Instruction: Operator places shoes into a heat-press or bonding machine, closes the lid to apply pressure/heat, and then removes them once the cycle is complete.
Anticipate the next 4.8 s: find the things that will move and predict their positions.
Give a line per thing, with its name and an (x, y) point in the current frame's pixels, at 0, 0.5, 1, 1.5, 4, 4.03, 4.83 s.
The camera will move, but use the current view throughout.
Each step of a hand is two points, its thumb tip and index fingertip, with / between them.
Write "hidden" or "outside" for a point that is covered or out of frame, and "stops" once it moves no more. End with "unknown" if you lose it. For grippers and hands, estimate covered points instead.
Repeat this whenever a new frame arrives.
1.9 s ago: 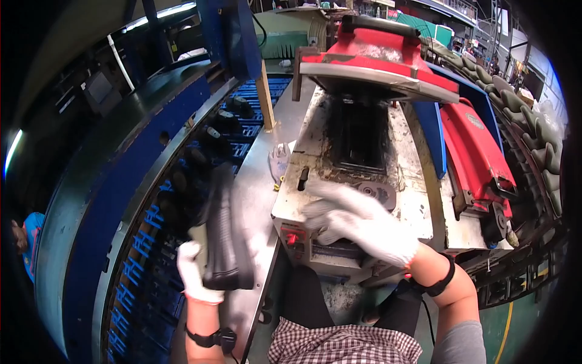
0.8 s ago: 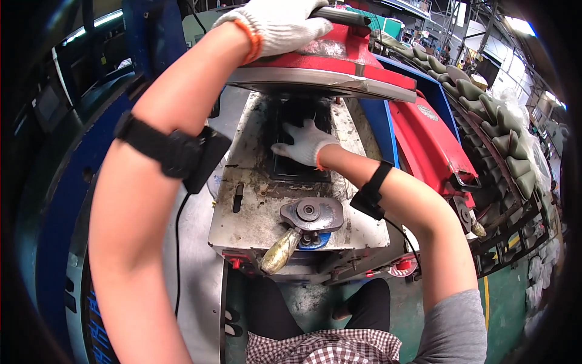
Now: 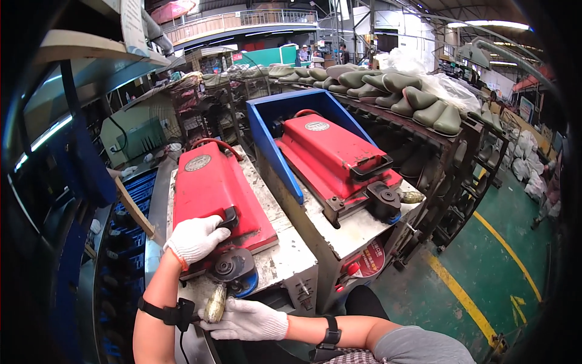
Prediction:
red press lid with white oval badge: (331, 152) (331, 152) (331, 152) (332, 150) (333, 94) stops
cam latch lever on blue base: (226, 279) (240, 269) stops
dark cam latch lever with taped handle: (397, 197) (397, 197) (386, 197) (387, 198) (392, 211) stops
left hand: (227, 233)/(219, 235) (225, 230)/(216, 233) (217, 202)/(212, 205) (367, 197)/(362, 173) outside outside (125, 339)/(122, 336)
right hand: (228, 299)/(203, 303) (316, 249)/(291, 246) (385, 184)/(387, 189) (393, 195)/(397, 190) (265, 277)/(247, 270) (266, 275)/(251, 267) (268, 276)/(263, 267)

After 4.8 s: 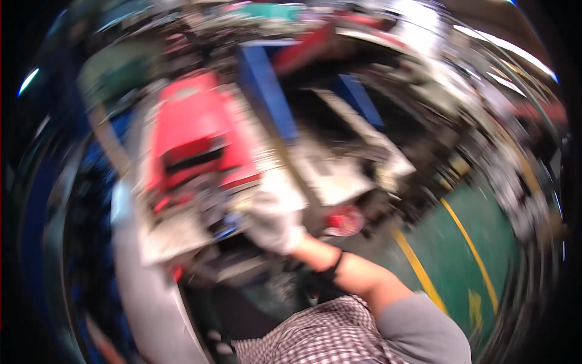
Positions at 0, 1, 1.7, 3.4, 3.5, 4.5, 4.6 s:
red press lid with white oval badge: (338, 45) (338, 45) (338, 45) (327, 102) stops
left hand: (94, 295)/(91, 291) (178, 259)/(153, 235) (320, 226)/(275, 172) (348, 139)/(362, 117) (347, 140)/(360, 119) (213, 153)/(207, 132) (194, 164)/(188, 152)
right hand: (250, 218)/(246, 207) (239, 223)/(234, 205) (373, 215)/(345, 168) (368, 197)/(370, 181) (367, 197)/(369, 181) (360, 133)/(362, 122) (361, 133)/(362, 121)

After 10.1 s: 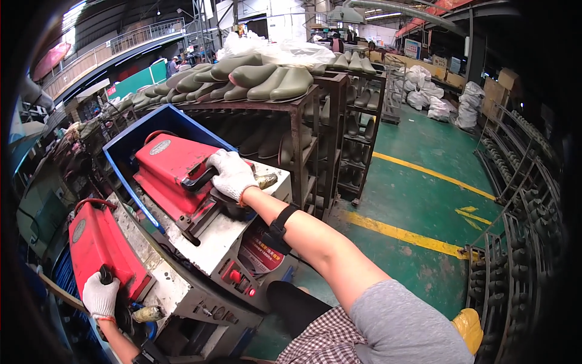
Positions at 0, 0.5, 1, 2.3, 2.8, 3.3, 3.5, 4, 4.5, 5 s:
red press lid with dull oval badge: (102, 252) (102, 252) (102, 252) (102, 252) (102, 252) (99, 255) (89, 249) (48, 212) stops
cam latch lever on blue base: (135, 315) (135, 315) (135, 315) (135, 315) (132, 324) (135, 333) stops
black shoe on green last: hidden hidden hidden hidden hidden hidden hidden (102, 262) (86, 317) hidden
left hand: (113, 280)/(106, 283) (110, 280)/(105, 282) (118, 281)/(109, 281) (119, 276)/(113, 283) (116, 281)/(115, 287) (105, 281)/(100, 279) (74, 256)/(68, 246) (62, 269)/(34, 245) (94, 341)/(95, 324) unknown
right hand: (217, 176)/(211, 167) (216, 177)/(210, 166) (221, 173)/(213, 166) (184, 213)/(173, 208) (151, 338)/(138, 331) (146, 361)/(129, 346) (131, 323)/(123, 317) (110, 292)/(100, 253) (82, 304)/(77, 303) (111, 252)/(107, 236)

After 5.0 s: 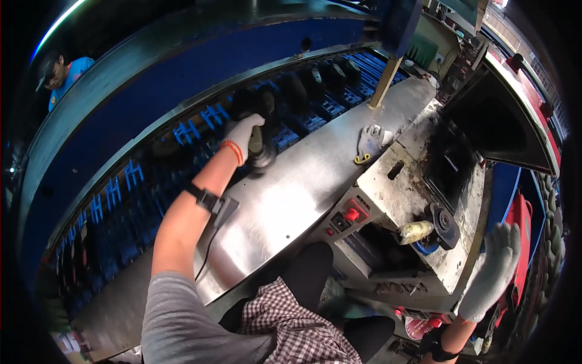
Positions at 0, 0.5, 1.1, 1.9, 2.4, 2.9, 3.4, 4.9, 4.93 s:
red press lid with dull oval badge: (511, 109) (511, 109) (511, 109) (511, 109) (510, 121) (472, 164) (467, 165) (463, 162) (463, 162)
black shoe on green last: hidden (166, 151) (194, 161) (457, 167) (458, 168) hidden hidden hidden hidden
left hand: (262, 118)/(256, 117) (206, 118)/(176, 120) (179, 161)/(192, 151) (511, 123)/(507, 60) (539, 96)/(541, 89) (499, 182)/(482, 176) (466, 207)/(454, 195) unknown
right hand: (515, 249)/(514, 226) (499, 266)/(500, 247) (472, 250)/(474, 234) (471, 153)/(473, 148) (455, 158)/(466, 151) (399, 251)/(382, 230) (420, 236)/(409, 221) (493, 277)/(510, 263) (493, 275)/(510, 262)

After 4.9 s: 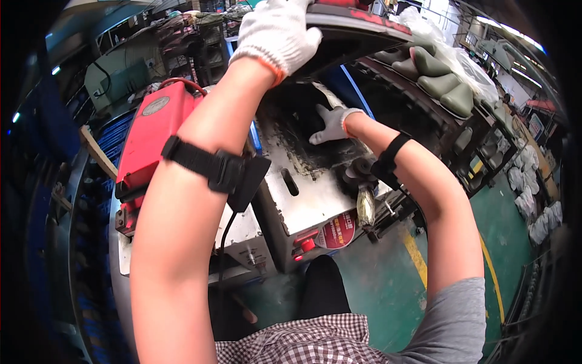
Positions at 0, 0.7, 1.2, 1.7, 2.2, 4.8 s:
red press lid with white oval badge: (338, 30) (267, 64) (267, 64) (267, 64) hidden hidden
black shoe on green last: (309, 114) (244, 165) (96, 319) (89, 322) hidden hidden
left hand: (316, 31)/(304, 0) (245, 207)/(251, 206) (92, 314)/(91, 311) (96, 323)/(87, 325) (169, 357)/(154, 343) (242, 337)/(238, 335)
right hand: (314, 140)/(323, 105) (328, 167)/(296, 163) (233, 242)/(228, 189) (257, 201)/(249, 175) (209, 199)/(204, 185) unknown

